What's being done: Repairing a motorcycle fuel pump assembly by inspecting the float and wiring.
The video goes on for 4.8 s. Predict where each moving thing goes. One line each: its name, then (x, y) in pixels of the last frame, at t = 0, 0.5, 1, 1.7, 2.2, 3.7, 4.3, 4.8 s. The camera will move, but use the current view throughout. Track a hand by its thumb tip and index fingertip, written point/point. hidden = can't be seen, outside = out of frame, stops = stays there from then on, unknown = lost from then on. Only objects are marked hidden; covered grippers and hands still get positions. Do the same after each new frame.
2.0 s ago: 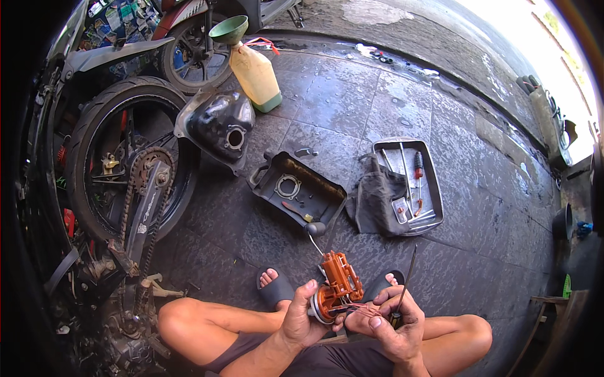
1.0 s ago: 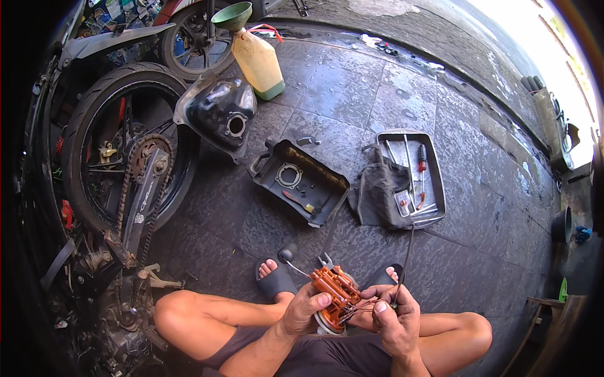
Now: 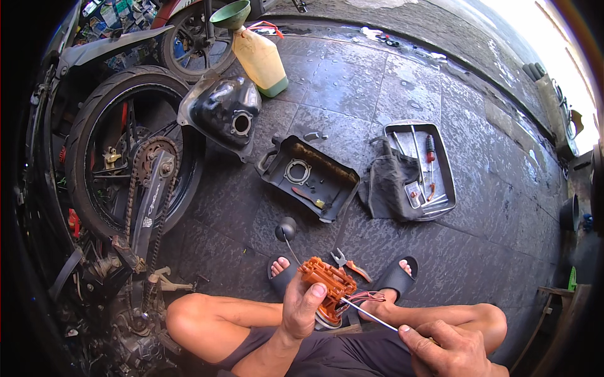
long screwdriver with yellow and black handle: (392, 327) (397, 329) (390, 325) (388, 321) (380, 329) (368, 299) (370, 319) (383, 304)
left hand: (319, 284)/(329, 264) (329, 287)/(333, 269) (330, 292)/(333, 275) (320, 280)/(326, 267) (325, 297)/(309, 273) (325, 275)/(317, 264) (303, 282)/(319, 262) (317, 287)/(336, 252)
right hand: (422, 353)/(410, 331) (428, 350)/(410, 323) (422, 349)/(395, 323) (417, 346)/(393, 320) (394, 345)/(378, 325) (370, 327)/(365, 297) (380, 340)/(375, 317) (353, 315)/(372, 280)

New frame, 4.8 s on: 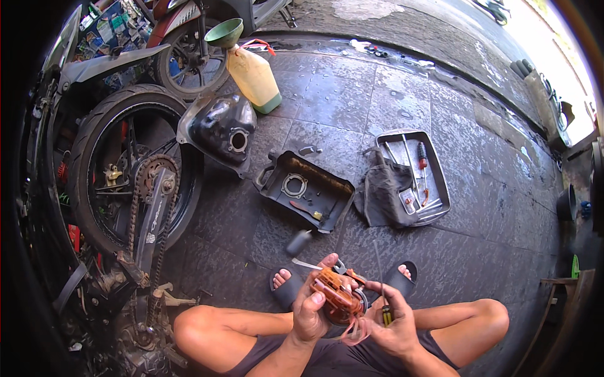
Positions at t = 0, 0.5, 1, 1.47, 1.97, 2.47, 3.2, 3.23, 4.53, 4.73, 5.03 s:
orange fuel pump assembly with float: (338, 296) (339, 298) (332, 306) (335, 314) (339, 324) (342, 323) (355, 329) stops
long screwdriver with yellow and black handle: (385, 306) (374, 309) (380, 334) (378, 340) (375, 343) (377, 342) (367, 345) (367, 345) (360, 345) stops
left hand: (320, 292)/(336, 260) (308, 282)/(343, 271) (303, 279)/(340, 288) (315, 285)/(345, 303) (334, 295)/(359, 307) (335, 290)/(357, 313) (346, 300)/(372, 314) (348, 301)/(372, 315) (343, 301)/(369, 315) (344, 302)/(368, 315) (339, 300)/(367, 315)
right hand: (357, 319)/(373, 285) (350, 325)/(371, 298) (405, 354)/(389, 330) (412, 364)/(387, 335) (409, 362)/(380, 337) (407, 359)/(381, 335) (394, 367)/(366, 337) (393, 367)/(365, 338) (384, 364)/(356, 338) stops

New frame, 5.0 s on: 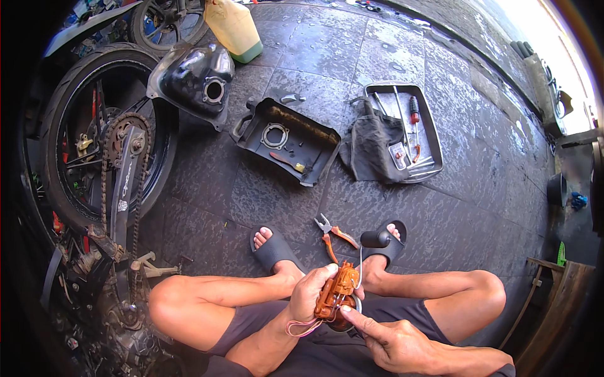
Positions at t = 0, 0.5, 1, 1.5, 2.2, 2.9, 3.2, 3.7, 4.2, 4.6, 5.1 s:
orange fuel pump assembly with float: (338, 295) (328, 295) (320, 298) (325, 282) (324, 281) (322, 288) (317, 282) (310, 276) (312, 275) (319, 276) (319, 277)
long screwdriver with yellow and black handle: (348, 313) (363, 322) (366, 315) (400, 306) (349, 303) (345, 310) (342, 304) (338, 301) (334, 298) (342, 300) (343, 297)
left hand: (323, 264)/(355, 280) (318, 262)/(344, 275) (306, 261)/(335, 280) (298, 255)/(330, 252) (303, 262)/(334, 262) (314, 286)/(327, 273) (303, 278)/(319, 266) (292, 268)/(310, 259) (286, 263)/(314, 256) (296, 261)/(322, 258) (292, 257)/(325, 257)
right hand: (370, 339)/(346, 307) (388, 354)/(358, 317) (395, 350)/(370, 311) (398, 322)/(381, 285) (386, 336)/(352, 299) (387, 342)/(350, 306) (375, 337)/(347, 300) (358, 334)/(338, 295) (351, 332)/(335, 293) (369, 329)/(341, 294) (371, 331)/(341, 297)

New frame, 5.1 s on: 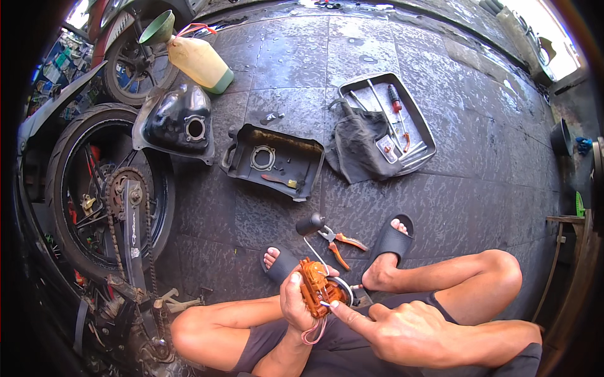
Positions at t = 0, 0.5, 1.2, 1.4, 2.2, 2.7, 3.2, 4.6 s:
orange fuel pump assembly with float: (320, 289) (315, 293) (327, 290) (326, 288) (301, 261) (305, 240) (289, 248) (261, 281)
long screwdriver with yellow and black handle: (336, 309) (356, 288) (362, 297) (357, 293) (395, 134) (405, 122) stops
small thin metal pick tool: hidden hidden hidden hidden hidden hidden (403, 132) (299, 302)
left hand: (290, 275)/(323, 269) (284, 272)/(320, 271) (317, 285)/(326, 272) (314, 280)/(326, 269) (281, 256)/(285, 241) (292, 232)/(298, 231) (273, 243)/(277, 238) (265, 301)/(242, 276)
right hand: (376, 336)/(340, 308) (334, 318)/(344, 274) (343, 319)/(358, 286) (341, 315)/(355, 282) (408, 144)/(403, 134) (415, 137)/(415, 135) (407, 140)/(403, 131) (319, 318)/(295, 287)

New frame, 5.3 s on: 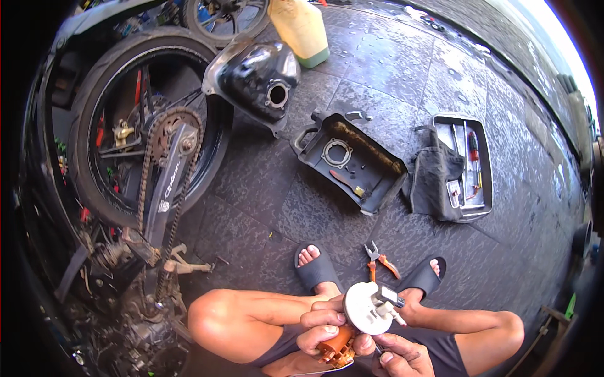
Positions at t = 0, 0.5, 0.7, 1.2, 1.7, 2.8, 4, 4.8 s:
orange fuel pump assembly with float: (351, 328) (364, 325) (370, 321) (373, 310) (372, 306) (362, 292) (366, 312) (374, 325)
small thin metal pick tool: (379, 351) (385, 350) (391, 345) (389, 337) (387, 330) (397, 325) (399, 334) (384, 339)
left hand: (371, 327)/(338, 319) (387, 325)/(343, 325) (392, 324)/(351, 313) (396, 319)/(358, 300) (395, 322)/(360, 293) (365, 318)/(340, 279) (336, 282)/(371, 296) (367, 298)/(391, 308)
right hand: (379, 358)/(364, 336) (389, 346)/(371, 338) (387, 344)/(376, 323) (385, 341)/(384, 314) (388, 335)/(387, 310) (404, 338)/(388, 332) (408, 346)/(403, 320) (416, 360)/(391, 334)

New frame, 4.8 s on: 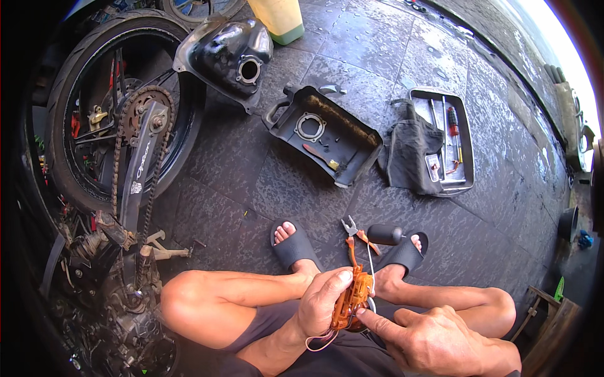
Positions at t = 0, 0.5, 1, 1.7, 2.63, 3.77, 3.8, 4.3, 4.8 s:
orange fuel pump assembly with float: (352, 301) (354, 301) (349, 290) (345, 287) (342, 286) (348, 294) (348, 294) (337, 291) (334, 297)
small thin metal pick tool: (363, 316) (364, 314) (359, 303) (356, 304) (354, 301) (361, 310) (360, 310) (354, 314) (348, 317)
left hand: (342, 271)/(370, 283) (345, 270)/(371, 285) (327, 262)/(357, 268) (321, 258)/(354, 265) (318, 255)/(349, 263) (327, 264)/(357, 274) (329, 264)/(358, 275) (307, 266)/(344, 272) (298, 279)/(333, 274)
right hand: (400, 339)/(370, 311) (395, 340)/(371, 307) (375, 336)/(360, 300) (367, 331)/(358, 294) (368, 325)/(360, 295) (382, 319)/(380, 310) (382, 319)/(380, 310) (367, 333)/(362, 314) (358, 336)/(359, 321)

